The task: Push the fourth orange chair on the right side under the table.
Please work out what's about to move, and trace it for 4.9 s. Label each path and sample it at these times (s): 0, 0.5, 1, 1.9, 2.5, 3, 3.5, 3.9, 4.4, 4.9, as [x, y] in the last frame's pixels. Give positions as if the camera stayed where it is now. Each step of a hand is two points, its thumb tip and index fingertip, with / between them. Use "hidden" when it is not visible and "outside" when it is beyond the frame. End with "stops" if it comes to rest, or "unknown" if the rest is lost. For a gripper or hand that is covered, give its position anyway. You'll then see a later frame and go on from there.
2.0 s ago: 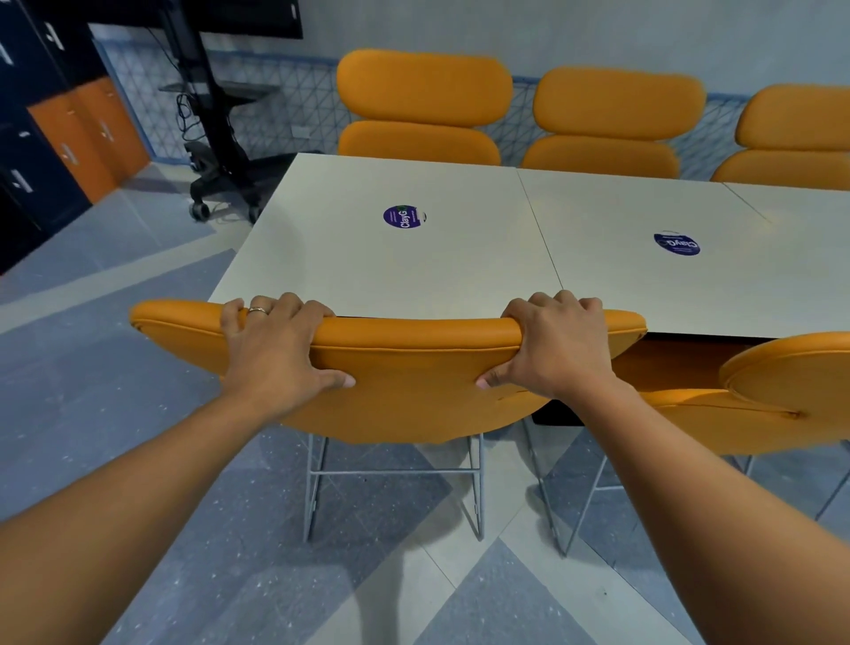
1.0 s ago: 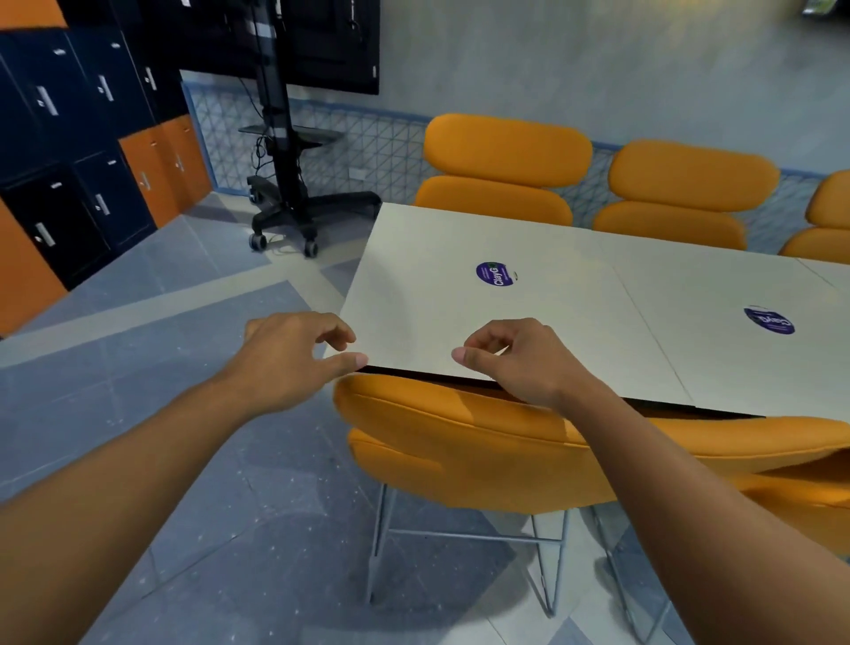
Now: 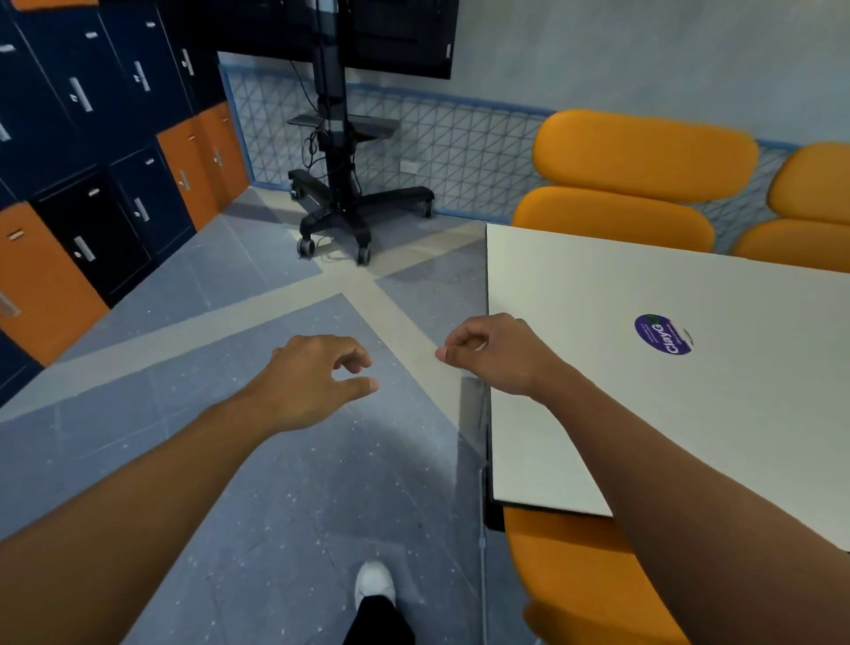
left hand: [378, 380]/[370, 363] [379, 254]/[374, 247] [382, 191]/[382, 187] [427, 127]/[428, 127] [467, 99]/[469, 99] [490, 91]/[494, 92] [529, 95]/[535, 97] [564, 102]/[571, 105] [595, 108]/[613, 110] [610, 109]/[632, 108]
right hand: [438, 348]/[447, 350] [430, 251]/[436, 257] [426, 198]/[433, 205] [450, 142]/[455, 147] [488, 113]/[493, 118] [515, 97]/[523, 103] [563, 87]/[573, 92] [596, 108]/[621, 107] [599, 125]/[610, 128] [607, 124]/[610, 125]

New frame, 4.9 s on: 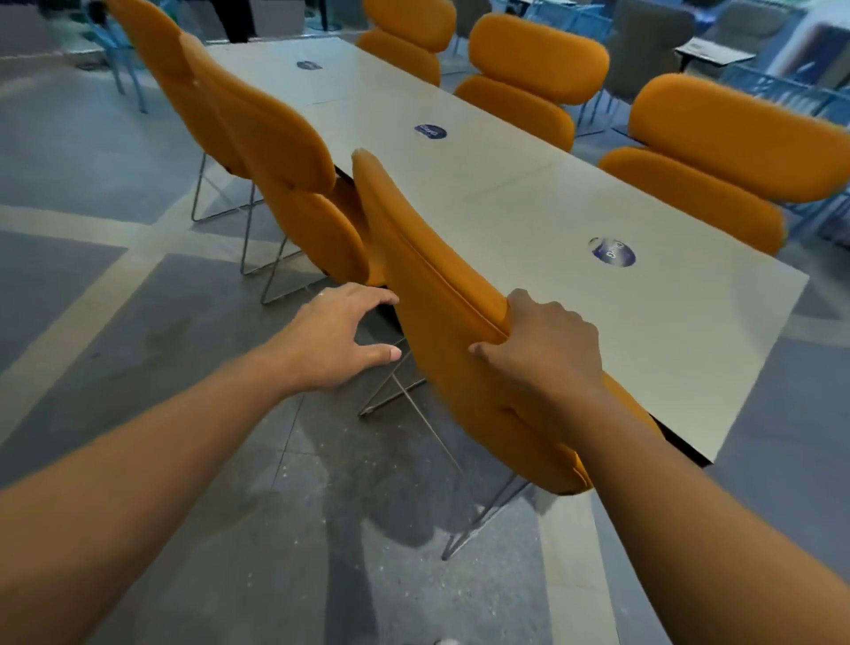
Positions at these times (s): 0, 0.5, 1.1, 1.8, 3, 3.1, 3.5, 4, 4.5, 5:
orange padded chair: [458, 352] [466, 341] [474, 347] [475, 336] [478, 358] [481, 360] [501, 362] [492, 369] stops
left hand: [403, 348]/[401, 288] [426, 291]/[444, 221] [435, 291]/[454, 250] [402, 258]/[423, 218] [402, 284]/[414, 239] [406, 285]/[417, 240] [442, 289]/[444, 244] [425, 298]/[429, 252] [424, 295]/[431, 248] [425, 295]/[437, 245]
right hand: [468, 336]/[505, 313] [462, 335]/[507, 318] [461, 328]/[510, 319] [475, 338]/[538, 327] [481, 368]/[546, 371] [485, 366]/[550, 366] [534, 366]/[596, 366] [517, 379]/[584, 375] [512, 374]/[583, 367] [514, 373]/[586, 365]

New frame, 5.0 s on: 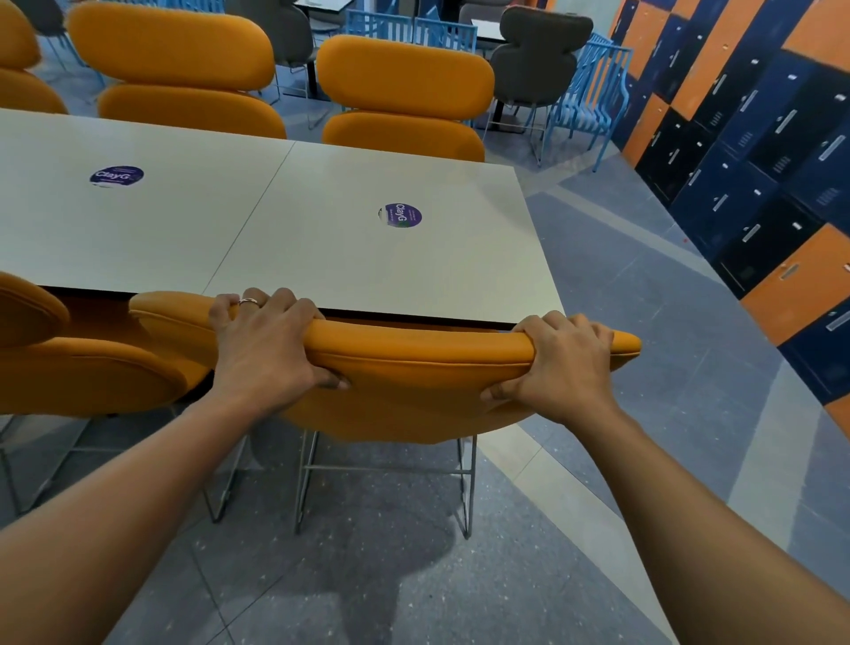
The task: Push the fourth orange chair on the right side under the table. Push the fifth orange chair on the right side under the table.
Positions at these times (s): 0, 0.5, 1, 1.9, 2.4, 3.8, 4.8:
orange padded chair: [66, 356] [66, 356] [66, 356] [66, 356] [66, 356] outside outside
left hand: [351, 376]/[317, 318] [332, 369]/[313, 309] [86, 452]/[91, 382] outside outside outside outside
right hand: [479, 382]/[513, 334] [477, 367]/[502, 326] [234, 420]/[249, 394] outside outside outside outside

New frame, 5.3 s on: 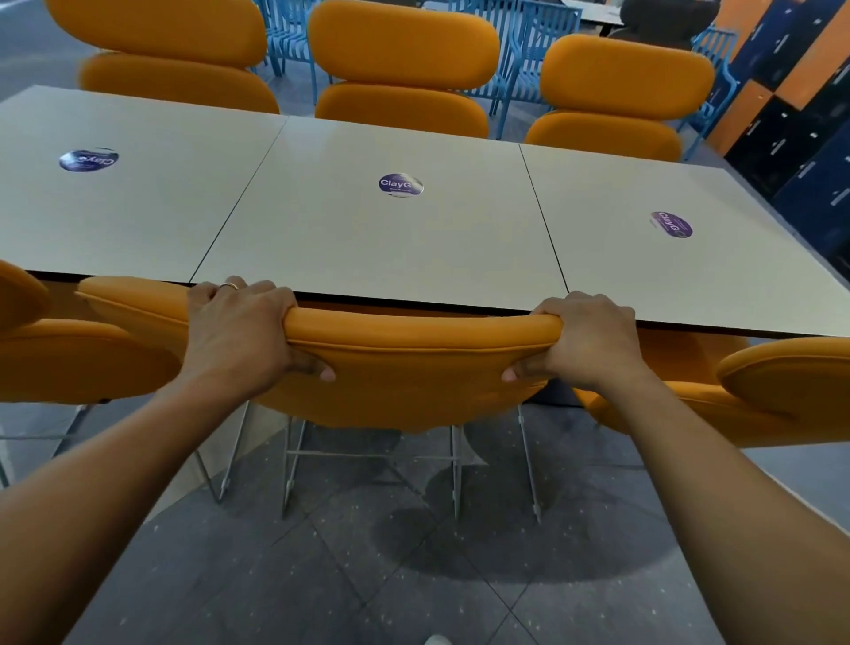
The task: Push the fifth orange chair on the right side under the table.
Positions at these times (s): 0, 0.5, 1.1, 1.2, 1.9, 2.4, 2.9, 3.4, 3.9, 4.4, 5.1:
orange padded chair: [392, 363] [399, 367] [386, 367] [390, 369] [391, 368] [217, 358] stops
orange padded chair: [66, 346] [66, 346] [66, 346] [66, 346] [66, 346] [66, 346] [66, 346] [66, 346] [66, 346] outside [2, 329]
left hand: [343, 370]/[292, 327] [354, 373]/[302, 332] [326, 375]/[289, 310] [321, 372]/[289, 303] [306, 374]/[279, 315] [59, 456]/[50, 403] outside outside outside outside outside
right hand: [499, 371]/[525, 325] [507, 372]/[534, 324] [490, 381]/[523, 330] [489, 379]/[524, 328] [488, 369]/[508, 322] [243, 417]/[263, 381] outside outside outside outside outside

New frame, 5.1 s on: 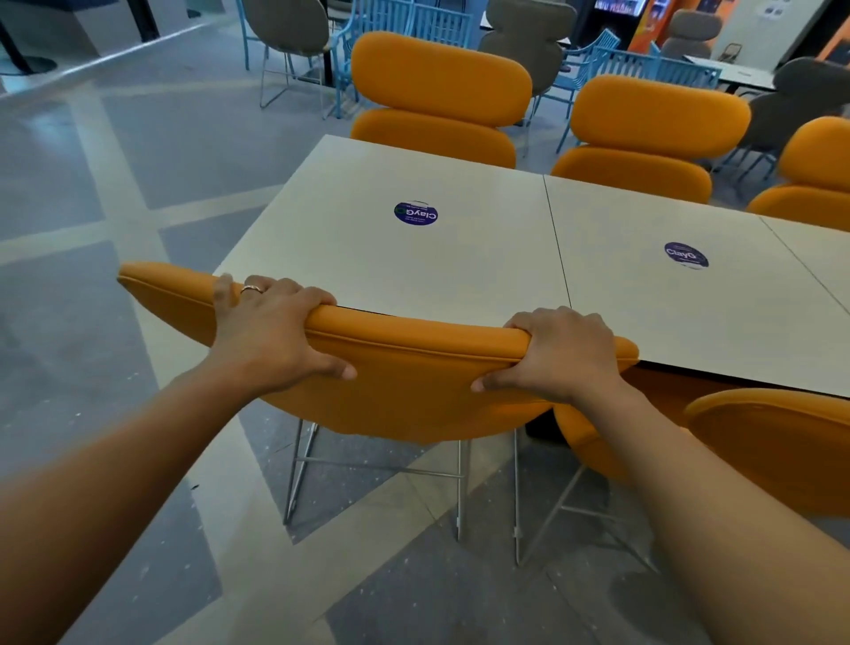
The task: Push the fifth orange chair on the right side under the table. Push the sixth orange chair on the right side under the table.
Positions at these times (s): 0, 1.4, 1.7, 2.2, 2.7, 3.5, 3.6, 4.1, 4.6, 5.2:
orange padded chair: [398, 372] [363, 370] [370, 377] [371, 377] [369, 373] [385, 374] [388, 375] [360, 375] stops
left hand: [359, 360]/[335, 296] [282, 344]/[243, 305] [300, 361]/[257, 322] [293, 353]/[255, 310] [285, 353]/[247, 313] [274, 349]/[265, 297] [257, 338]/[257, 289] [14, 313]/[19, 268] outside outside
right hand: [468, 372]/[499, 335] [405, 376]/[456, 347] [430, 386]/[476, 351] [424, 379]/[467, 342] [417, 381]/[463, 347] [419, 386]/[464, 346] [422, 387]/[461, 341] [183, 305]/[211, 279] [51, 242]/[85, 225] [100, 155]/[118, 153]

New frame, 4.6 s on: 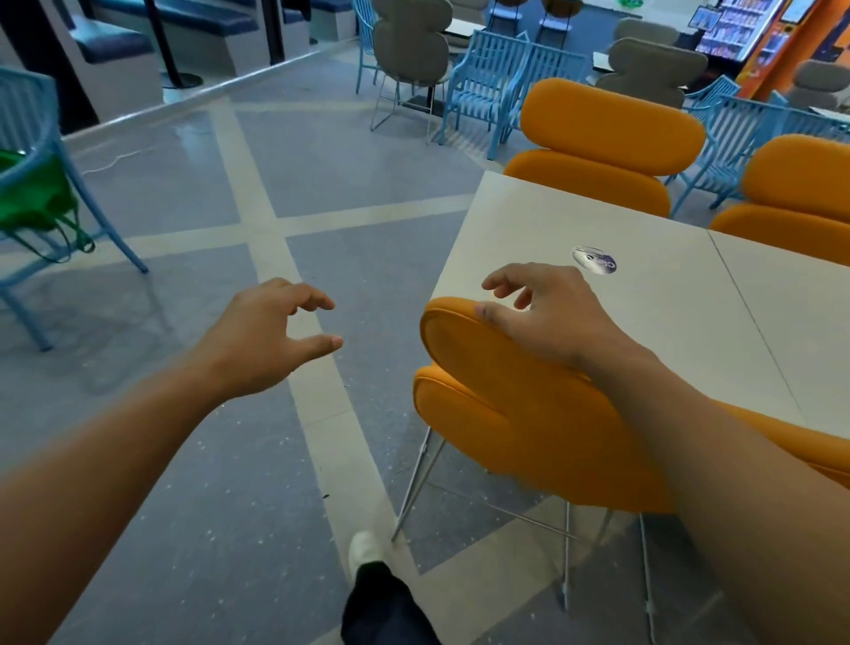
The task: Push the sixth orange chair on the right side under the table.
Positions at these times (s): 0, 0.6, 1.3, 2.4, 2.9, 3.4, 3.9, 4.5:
left hand: [340, 341]/[332, 306] [310, 204]/[307, 188] [324, 130]/[328, 123] [414, 90]/[419, 88] [445, 77]/[449, 76] [468, 65]/[475, 66] [514, 71]/[524, 72] [567, 76]/[577, 77]
right hand: [477, 298]/[481, 280] [402, 196]/[407, 194] [383, 146]/[391, 146] [446, 111]/[456, 110] [469, 97]/[480, 97] [488, 83]/[500, 85] [526, 91]/[542, 94] [578, 90]/[594, 92]

